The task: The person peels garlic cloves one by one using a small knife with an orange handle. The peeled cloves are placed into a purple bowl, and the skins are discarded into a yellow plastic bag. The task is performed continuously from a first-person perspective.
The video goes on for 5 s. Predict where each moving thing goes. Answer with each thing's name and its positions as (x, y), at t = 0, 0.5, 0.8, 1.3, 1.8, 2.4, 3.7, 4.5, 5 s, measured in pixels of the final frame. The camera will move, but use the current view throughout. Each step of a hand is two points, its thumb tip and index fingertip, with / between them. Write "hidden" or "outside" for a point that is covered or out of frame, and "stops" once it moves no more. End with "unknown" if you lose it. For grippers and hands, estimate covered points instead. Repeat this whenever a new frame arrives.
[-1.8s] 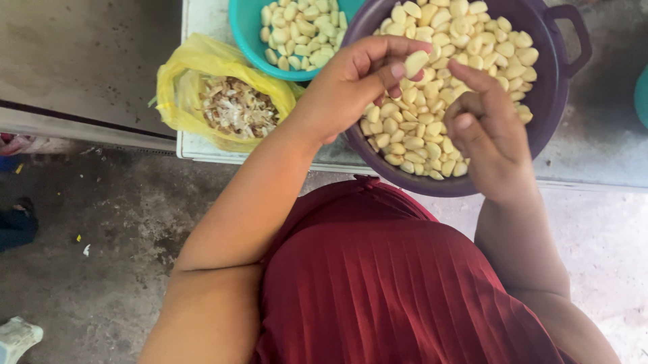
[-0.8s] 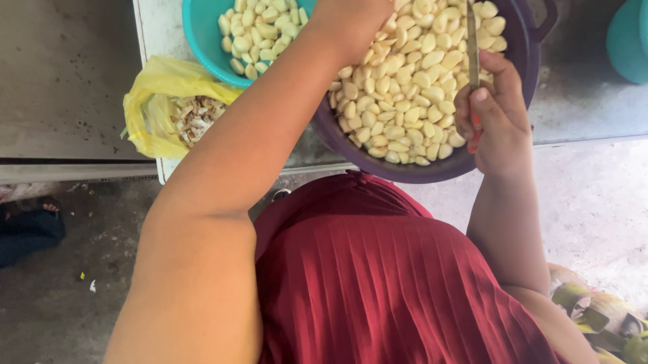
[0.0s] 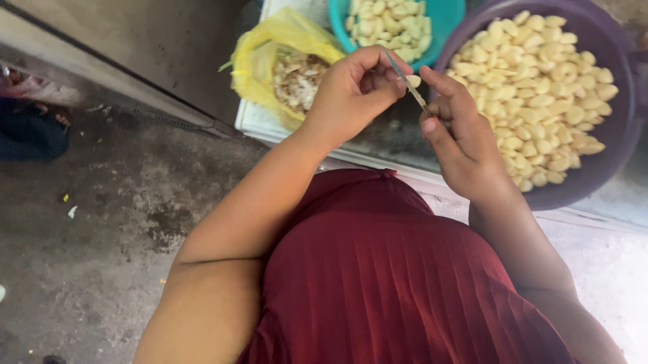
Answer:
small knife with orange handle: (422, 103) (391, 105) (410, 101) (407, 108) (474, 184) outside (565, 207) stops
garlic clove: (412, 81) (375, 88) (377, 94) (365, 88) hidden hidden hidden hidden hidden
left hand: (403, 85)/(405, 74) (376, 93)/(371, 68) (374, 102)/(371, 61) (364, 97)/(359, 62) (423, 91)/(438, 60) (469, 146)/(498, 112) (494, 166)/(515, 116) (499, 168)/(520, 118) (558, 168)/(576, 128)
right hand: (427, 122)/(428, 74) (403, 113)/(389, 90) (412, 108)/(406, 79) (412, 116)/(416, 85) (467, 202)/(474, 162) (625, 209)/outside (589, 69)/(590, 62) unknown

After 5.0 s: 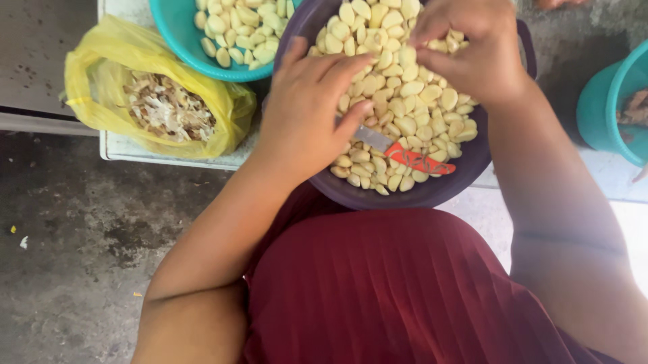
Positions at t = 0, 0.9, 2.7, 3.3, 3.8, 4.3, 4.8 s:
left hand: (369, 108)/(367, 60) (366, 36)/(357, 9) (369, 23)/(363, 5) (365, 18)/(360, 0) (365, 16)/(360, 7) (367, 17)/outside (371, 38)/(374, 11)
right hand: (414, 51)/(423, 44) (405, 31)/(408, 15) (402, 39)/(390, 22) (385, 37)/(383, 26) (366, 74)/(361, 63) (378, 74)/(360, 62) (419, 37)/(408, 6)

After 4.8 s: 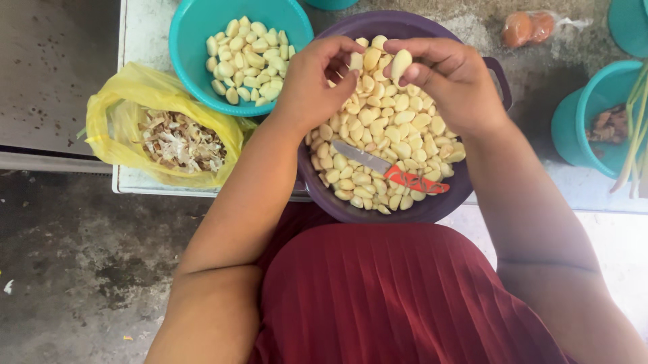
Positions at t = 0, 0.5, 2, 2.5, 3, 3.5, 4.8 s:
small knife with orange handle: (390, 171) (390, 171) (285, 155) (264, 149) (288, 142) (275, 140) (285, 144)
garlic clove: (355, 62) (377, 80) (293, 119) (277, 126) (277, 128) (281, 127) (283, 132)
left hand: (357, 74)/(359, 52) (374, 89)/(383, 70) (294, 132)/(288, 114) (276, 138)/(268, 122) (275, 138)/(269, 122) (276, 135)/(274, 117) (279, 139)/(282, 119)
right hand: (398, 71)/(387, 47) (348, 22)/(346, 14) (311, 157)/(298, 119) (297, 146)/(283, 125) (315, 145)/(302, 122) (307, 152)/(302, 125) (312, 150)/(296, 130)

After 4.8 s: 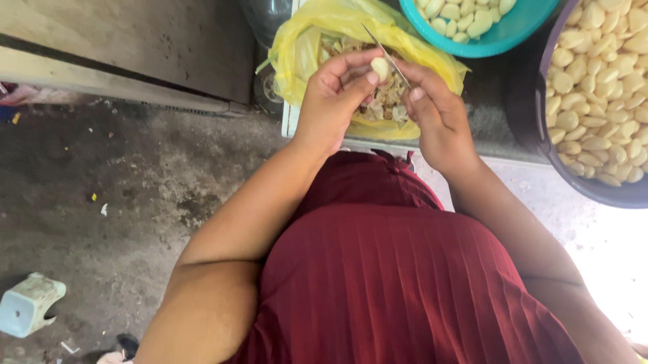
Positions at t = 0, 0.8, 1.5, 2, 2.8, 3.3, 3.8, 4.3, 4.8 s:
small knife with orange handle: (404, 79) (422, 76) (464, 104) (593, 159) (632, 110) outside outside (645, 96) (644, 102)
garlic clove: (379, 69) (373, 62) (385, 11) hidden hidden hidden hidden hidden hidden
garlic clove: hidden hidden hidden hidden hidden (616, 58) (621, 63) (614, 67) (620, 71)
left hand: (374, 77)/(379, 53) (370, 74)/(375, 42) (380, 26)/outside (481, 42)/(504, 14) unknown
right hand: (413, 92)/(396, 66) (425, 89)/(415, 60) (475, 116)/(465, 75) (569, 158)/(611, 119) (612, 124)/(646, 72) outside (643, 112)/outside (642, 110)/outside (638, 118)/outside

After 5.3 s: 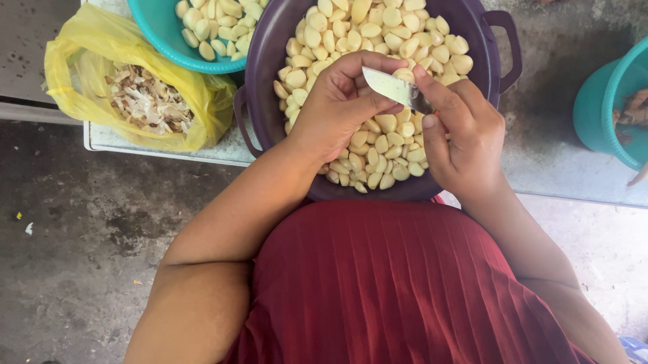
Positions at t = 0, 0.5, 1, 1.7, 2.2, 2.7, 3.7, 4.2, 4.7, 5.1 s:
small knife with orange handle: (420, 100) (420, 98) (421, 102) (431, 91) (451, 83) (383, 78) (249, 135) (251, 146) (275, 169) (458, 105)
garlic clove: (403, 77) (403, 76) (403, 78) (402, 81) (385, 58) hidden hidden hidden hidden hidden
left hand: (394, 95)/(401, 66) (391, 94)/(397, 67) (391, 96)/(397, 68) (392, 88)/(401, 69) (366, 70)/(369, 46) (284, 67)/(281, 41) (206, 106)/(201, 107) unknown
right hand: (429, 115)/(420, 72) (432, 111)/(421, 73) (429, 114)/(420, 75) (446, 105)/(422, 78) (463, 93)/(441, 63) (388, 94)/(372, 50) (251, 140)/(228, 88) (250, 151)/(231, 93) (269, 175)/(261, 117) (454, 105)/(455, 101)

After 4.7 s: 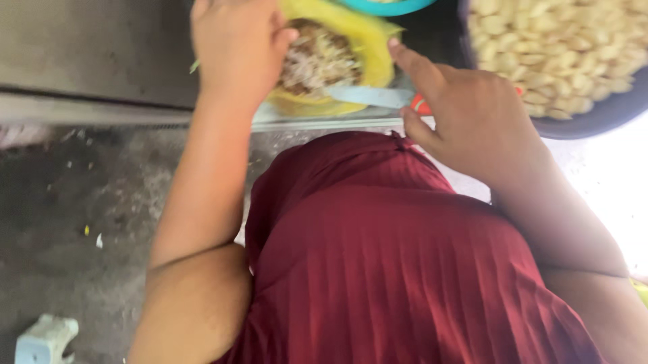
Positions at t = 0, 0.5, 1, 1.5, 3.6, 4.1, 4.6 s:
small knife with orange handle: (415, 101) outside outside outside (470, 90) (543, 32) outside
left hand: (281, 31)/(276, 27) (384, 15)/outside unknown
right hand: (406, 111)/(400, 42) outside outside outside (487, 101)/(462, 42) (642, 20)/(635, 26) (585, 6)/outside

